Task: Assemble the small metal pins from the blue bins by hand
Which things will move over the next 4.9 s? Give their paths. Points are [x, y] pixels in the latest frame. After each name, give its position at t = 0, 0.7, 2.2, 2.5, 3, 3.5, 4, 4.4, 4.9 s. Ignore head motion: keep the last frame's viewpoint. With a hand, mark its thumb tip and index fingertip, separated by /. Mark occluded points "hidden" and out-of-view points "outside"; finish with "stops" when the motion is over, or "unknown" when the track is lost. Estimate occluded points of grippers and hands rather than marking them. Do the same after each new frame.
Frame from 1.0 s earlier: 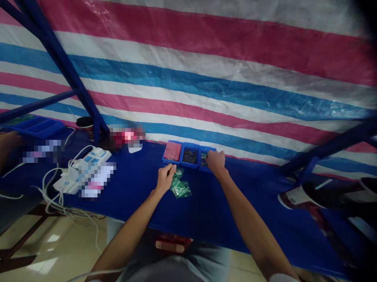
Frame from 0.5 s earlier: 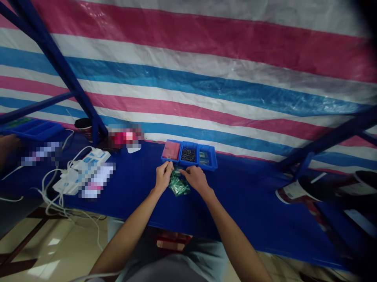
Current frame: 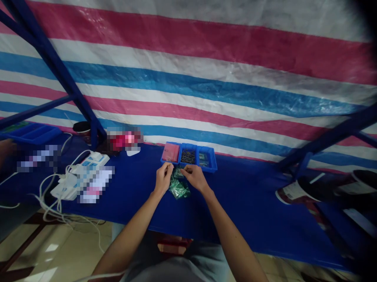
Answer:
left hand: [173, 165]/[174, 170] [177, 169]/[175, 178] [181, 172]/[177, 179] [181, 173]/[177, 177] [180, 175]/[179, 176] [180, 174]/[177, 177] [181, 173]/[179, 173] [180, 171]/[179, 173] [179, 171]/[176, 178]
right hand: [181, 170]/[185, 176] [181, 171]/[181, 174] [179, 178]/[184, 182] [183, 172]/[186, 178] [181, 175]/[183, 174] [182, 174]/[182, 173] stops

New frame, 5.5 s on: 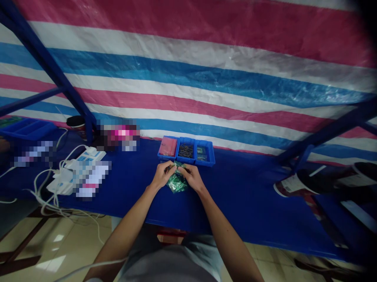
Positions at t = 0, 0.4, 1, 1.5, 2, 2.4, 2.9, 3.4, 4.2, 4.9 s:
small green plastic packet: [178, 167] [178, 167] [177, 167] [176, 168] [177, 166] [177, 164] [179, 165] [180, 165] [178, 166] [205, 147]
right hand: [179, 168]/[182, 176] [178, 169]/[180, 173] [176, 171]/[180, 174] [175, 171]/[179, 174] [178, 168]/[179, 170] [179, 167]/[182, 171] [178, 167]/[183, 175] [184, 168]/[179, 163] [180, 165]/[182, 170] [208, 145]/[209, 144]

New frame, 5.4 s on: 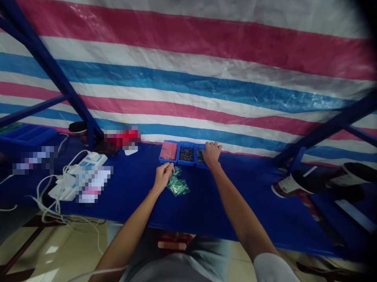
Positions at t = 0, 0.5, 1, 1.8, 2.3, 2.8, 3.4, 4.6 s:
small green plastic packet: hidden hidden hidden [174, 188] [177, 171] [177, 171] [177, 168] [180, 167]
left hand: [173, 164]/[174, 172] [170, 162]/[171, 169] [171, 163]/[172, 170] [170, 162]/[171, 170] [171, 164]/[172, 169] [175, 167]/[172, 174] [176, 168]/[176, 173] [179, 170]/[176, 177]
right hand: [203, 149]/[206, 147] [180, 171]/[185, 176] [182, 171]/[183, 173] [173, 185]/[176, 189] [180, 170]/[184, 171] [177, 169]/[180, 177] [179, 168]/[180, 176] [181, 171]/[181, 177]

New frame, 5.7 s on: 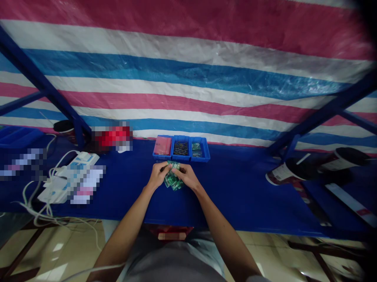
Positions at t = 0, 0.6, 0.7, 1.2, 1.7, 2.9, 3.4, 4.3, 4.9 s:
small green plastic packet: [174, 166] [174, 165] [174, 166] [175, 165] [174, 163] [173, 163] [171, 163] [198, 148] [198, 149]
left hand: [172, 165]/[169, 173] [172, 165]/[168, 173] [172, 165]/[167, 173] [174, 166]/[170, 172] [173, 165]/[168, 172] [173, 165]/[170, 177] [173, 166]/[171, 175] [173, 164]/[172, 172] [167, 159]/[168, 167]
right hand: [172, 170]/[176, 175] [173, 169]/[175, 173] [172, 170]/[173, 172] [173, 168]/[175, 173] [176, 166]/[178, 174] [176, 166]/[178, 172] [176, 164]/[176, 170] [201, 148]/[200, 150] [174, 180]/[178, 174]

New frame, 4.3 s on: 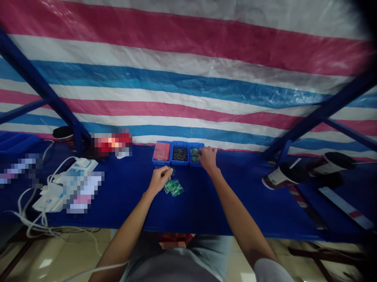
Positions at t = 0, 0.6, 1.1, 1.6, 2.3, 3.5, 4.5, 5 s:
small green plastic packet: [177, 189] [176, 189] [179, 179] [178, 167] [176, 167] stops
left hand: [173, 170]/[171, 177] [166, 165]/[167, 172] [170, 168]/[170, 173] [173, 171]/[171, 177] stops
right hand: [199, 153]/[198, 155] [173, 185]/[177, 180] [175, 182]/[182, 175] [176, 171]/[181, 167] [176, 172]/[176, 178] [175, 174]/[175, 178] [175, 175]/[177, 179] [176, 173]/[182, 177]

